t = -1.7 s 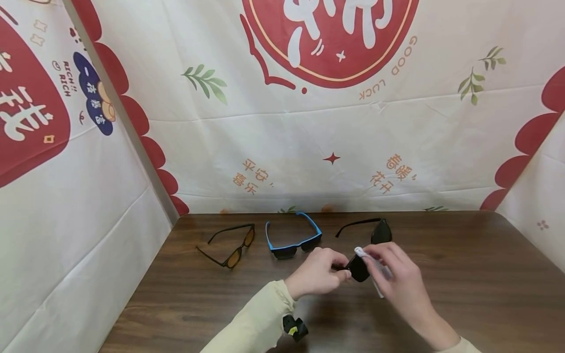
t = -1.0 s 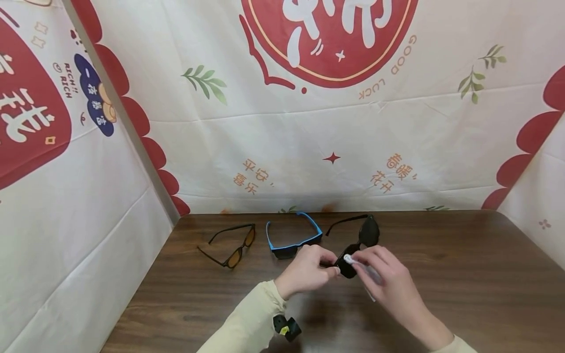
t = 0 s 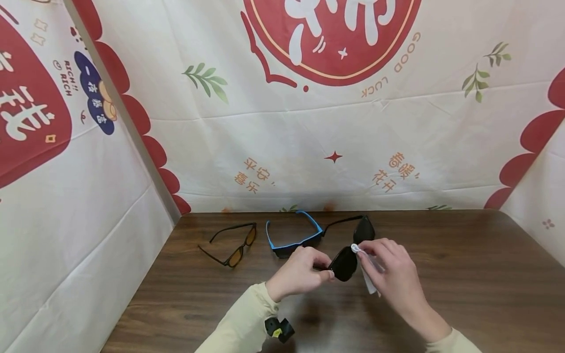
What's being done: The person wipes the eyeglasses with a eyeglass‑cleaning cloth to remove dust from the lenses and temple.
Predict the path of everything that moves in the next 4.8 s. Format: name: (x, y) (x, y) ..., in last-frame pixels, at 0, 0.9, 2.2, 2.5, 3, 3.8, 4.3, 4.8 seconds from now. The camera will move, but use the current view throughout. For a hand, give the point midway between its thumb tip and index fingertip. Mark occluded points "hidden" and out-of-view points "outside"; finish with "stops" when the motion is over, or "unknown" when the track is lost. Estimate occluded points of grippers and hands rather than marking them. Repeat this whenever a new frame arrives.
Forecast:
black sunglasses: (354, 245) (344, 249) (340, 251) (342, 259) (339, 249) (339, 249) (342, 243) (339, 229)
white cleaning cloth: (366, 269) (378, 266) (361, 258) (376, 256) (363, 254) (369, 258) (374, 274) (360, 281)
left hand: (342, 275) (331, 278) (328, 279) (327, 283) (326, 276) (325, 276) (326, 263) (325, 249)
right hand: (365, 252) (380, 244) (360, 254) (374, 240) (364, 250) (368, 255) (374, 261) (361, 261)

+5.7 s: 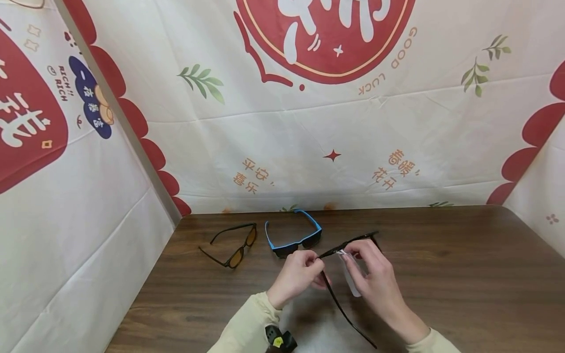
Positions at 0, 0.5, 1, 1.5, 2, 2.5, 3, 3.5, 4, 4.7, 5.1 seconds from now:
black sunglasses: (348, 243) (347, 251) (346, 251) (345, 246) (343, 245) (345, 246) (345, 248) (344, 255) stops
white cleaning cloth: (350, 276) (346, 275) (348, 278) (338, 256) (330, 260) (334, 272) (340, 271) (335, 266) (332, 269) (340, 279) (338, 292)
left hand: (333, 268) (337, 280) (339, 283) (337, 281) (335, 276) (336, 280) (341, 287) (335, 290) (334, 288) (334, 289) (336, 284)
right hand: (352, 253) (347, 260) (347, 253) (347, 256) (340, 266) (337, 261) (346, 256) (346, 267) (343, 272) (343, 263) (336, 272)

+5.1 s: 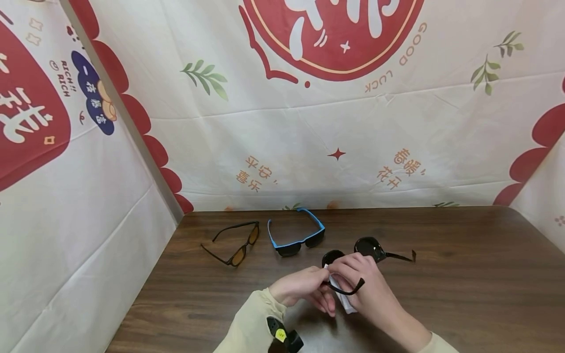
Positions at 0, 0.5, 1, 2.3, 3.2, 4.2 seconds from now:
white cleaning cloth: (343, 293) (359, 278) (362, 254) (373, 262) (367, 272) (374, 266)
right hand: (341, 273) (363, 266) (374, 247) (382, 246) (370, 258) (386, 252)

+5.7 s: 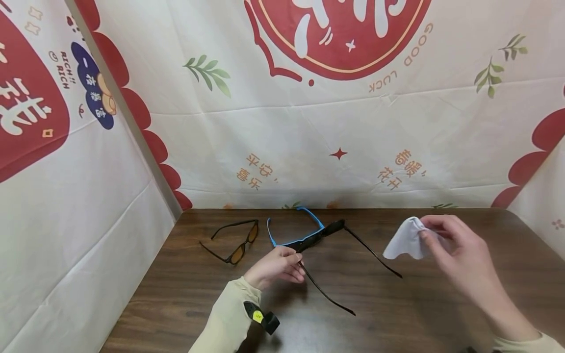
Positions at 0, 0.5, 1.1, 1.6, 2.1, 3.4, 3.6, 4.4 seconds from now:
black sunglasses: (320, 235) (310, 234) (316, 234) (328, 243) (336, 249) (308, 225) (310, 225) (322, 234)
white cleaning cloth: (407, 240) (418, 251) (391, 275) (378, 266) (376, 260) (382, 283) (376, 282) (373, 270)
left hand: (313, 262) (303, 259) (309, 261) (317, 268) (322, 274) (304, 248) (305, 249) (313, 259)
right hand: (429, 230) (438, 239) (401, 256) (385, 249) (381, 244) (386, 268) (382, 270) (380, 257)

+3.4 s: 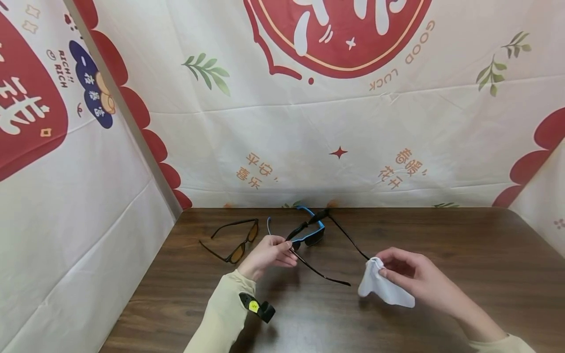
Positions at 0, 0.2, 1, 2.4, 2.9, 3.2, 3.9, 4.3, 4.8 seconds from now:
black sunglasses: (308, 225) (310, 225) (322, 233) (326, 236) (309, 234) (310, 234) (321, 228) (331, 232) (325, 229)
white cleaning cloth: (382, 283) (376, 282) (373, 270) (379, 270) (394, 278) (384, 281) (353, 296) (340, 284) (335, 271)
left hand: (304, 248) (305, 249) (313, 259) (315, 263) (308, 258) (311, 258) (318, 255) (327, 259) (333, 257)
right hand: (386, 268) (382, 270) (380, 257) (383, 258) (397, 267) (389, 272) (355, 284) (340, 273) (335, 258)

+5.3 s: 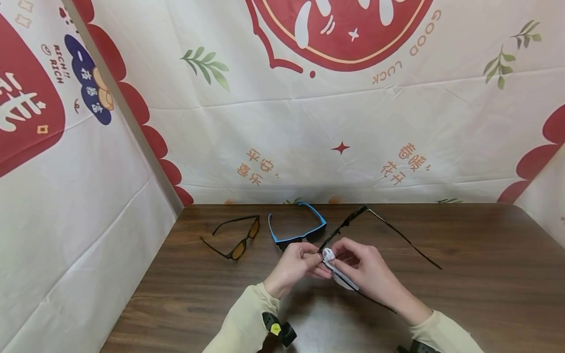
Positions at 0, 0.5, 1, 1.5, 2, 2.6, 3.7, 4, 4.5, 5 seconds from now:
black sunglasses: (340, 227) (329, 220) (309, 206) (304, 204) (315, 207) (338, 224) (331, 222) (328, 220) (338, 206) (362, 191)
white cleaning cloth: (338, 271) (355, 281) (376, 278) (376, 282) (355, 275) (340, 268) (376, 262) (388, 252) (406, 249) (414, 253)
left hand: (335, 257) (326, 246) (307, 235) (303, 230) (313, 235) (332, 246) (326, 243) (322, 241) (325, 224) (345, 198)
right hand: (339, 259) (358, 274) (377, 268) (379, 273) (365, 268) (344, 258) (387, 247) (405, 238) (428, 239) (435, 243)

